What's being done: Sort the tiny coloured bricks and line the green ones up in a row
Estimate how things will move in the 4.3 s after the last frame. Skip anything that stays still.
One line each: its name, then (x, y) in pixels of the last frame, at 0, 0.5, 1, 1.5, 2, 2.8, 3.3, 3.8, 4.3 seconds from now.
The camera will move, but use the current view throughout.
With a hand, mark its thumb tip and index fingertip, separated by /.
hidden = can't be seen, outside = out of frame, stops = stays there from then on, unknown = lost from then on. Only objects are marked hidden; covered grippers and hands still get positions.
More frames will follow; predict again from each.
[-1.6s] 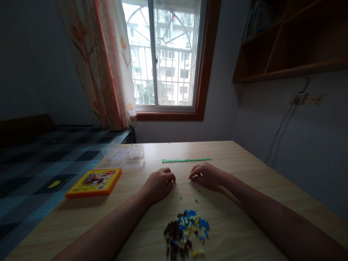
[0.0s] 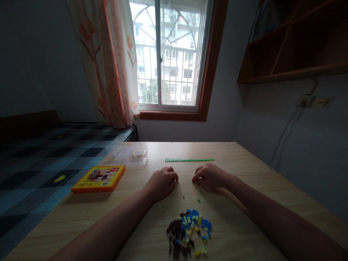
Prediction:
tiny green brick: (193, 181) (220, 167) (216, 159) (215, 159) (215, 159) (216, 160) (216, 160) (216, 160) hidden
tiny green brick: (201, 191) (201, 191) (201, 191) (201, 191) (201, 191) (202, 192) (201, 192) (201, 188) (215, 166)
left hand: (173, 181)/(177, 183) (172, 181)/(177, 182) (172, 180)/(177, 183) (172, 180)/(177, 182) (172, 181)/(177, 183) (182, 190)/(181, 191) (181, 193)/(183, 193) (184, 197)/(185, 196) (183, 197)/(185, 197)
right hand: (196, 182)/(193, 184) (222, 167)/(220, 169) (217, 159)/(215, 160) (217, 159)/(215, 159) (216, 159)/(215, 159) (205, 194)/(201, 191) (204, 193)/(202, 193) (203, 189)/(202, 189) (217, 168)/(216, 169)

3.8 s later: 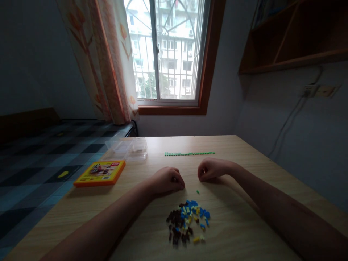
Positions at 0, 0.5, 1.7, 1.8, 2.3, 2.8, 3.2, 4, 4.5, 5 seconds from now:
tiny green brick: (200, 180) (214, 158) (216, 152) (216, 152) (216, 151) (215, 153) (215, 153) hidden hidden hidden
tiny green brick: (184, 189) (184, 189) (184, 189) (184, 189) (184, 189) (184, 189) (186, 186) (217, 152) stops
left hand: (182, 188)/(184, 188) (181, 188)/(184, 188) (181, 185)/(183, 184) (181, 185)/(182, 184) (181, 184)/(182, 183) (177, 169)/(177, 171) (178, 169)/(178, 171) (178, 170)/(178, 172) (178, 172)/(179, 174) (176, 173)/(179, 174)
right hand: (202, 180)/(201, 180) (216, 161)/(214, 161) (217, 152)/(216, 152) (217, 153)/(216, 152) (217, 151)/(216, 151) (189, 188)/(186, 187) (189, 184)/(187, 185) (219, 154)/(217, 153) stops

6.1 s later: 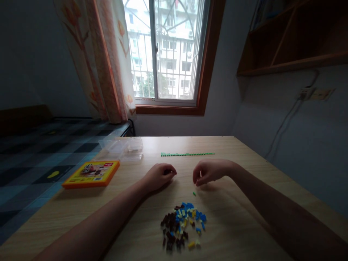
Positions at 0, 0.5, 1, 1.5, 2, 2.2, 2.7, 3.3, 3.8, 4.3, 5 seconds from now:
tiny green brick: (194, 193) (193, 191) (191, 185) (190, 181) (217, 154) stops
tiny green brick: (195, 194) (195, 194) (195, 194) (195, 194) (195, 194) (195, 194) (195, 194) (195, 194) (195, 194) (195, 194) (189, 179)
right hand: (199, 185)/(197, 184) (194, 191)/(196, 189) (194, 184)/(191, 185) (193, 181)/(191, 184) (217, 154)/(215, 155) (219, 154)/(217, 155) (217, 153)/(216, 153) (216, 153)/(215, 153) (205, 162)/(204, 162) (197, 197)/(195, 193) (191, 178)/(188, 180)

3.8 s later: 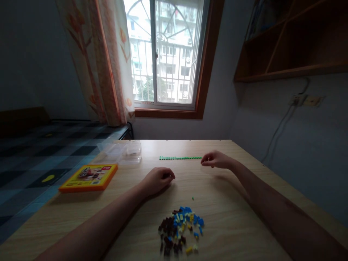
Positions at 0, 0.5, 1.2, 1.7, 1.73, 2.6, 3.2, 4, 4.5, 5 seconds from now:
tiny green brick: (193, 199) (193, 198) (187, 183) (186, 185) (186, 186) (191, 189) (204, 162) (216, 157) stops
right hand: (203, 166)/(202, 166) (196, 201)/(193, 197) (189, 182)/(187, 184) (188, 187)/(186, 186) (188, 187)/(186, 186) (195, 194)/(192, 190) (206, 165)/(204, 165) (220, 155)/(218, 155) stops

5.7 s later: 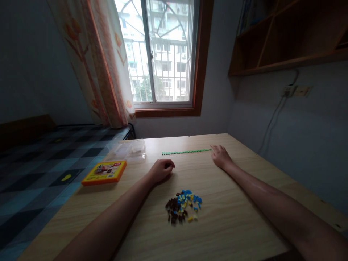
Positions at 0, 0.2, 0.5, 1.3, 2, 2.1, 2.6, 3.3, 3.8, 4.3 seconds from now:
tiny dark brown brick: hidden hidden hidden hidden hidden hidden hidden (177, 194) (176, 187) (176, 187)
left hand: (170, 168)/(174, 169) (171, 168)/(174, 168) (172, 174)/(175, 174) (171, 197)/(174, 174) (172, 187)/(173, 172) (170, 193)/(173, 173) (169, 194)/(173, 173) (172, 202)/(176, 177) (173, 191)/(175, 174) (172, 189)/(175, 173)
right hand: (213, 153)/(210, 146) (198, 164)/(195, 155) (184, 171)/(179, 170) (181, 202)/(172, 199) (184, 192)/(178, 194) (184, 197)/(177, 199) (182, 199)/(173, 199) (184, 192)/(179, 196) stops

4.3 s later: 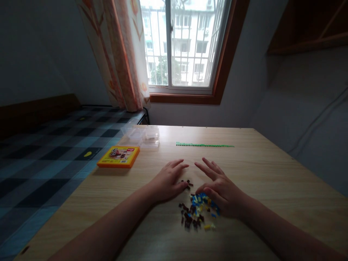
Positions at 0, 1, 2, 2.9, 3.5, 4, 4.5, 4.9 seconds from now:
left hand: (186, 184)/(189, 167) (187, 185)/(190, 166) (184, 190)/(193, 169) (186, 204)/(193, 171) (181, 204)/(190, 170) (175, 211)/(190, 174) (183, 205)/(190, 173) (187, 206)/(192, 173)
right hand: (202, 192)/(196, 194) (201, 193)/(193, 191) (211, 179)/(204, 187) (210, 183)/(201, 188) (201, 214)/(191, 208) (199, 212)/(188, 204) (204, 196)/(196, 190) (211, 211)/(213, 218)

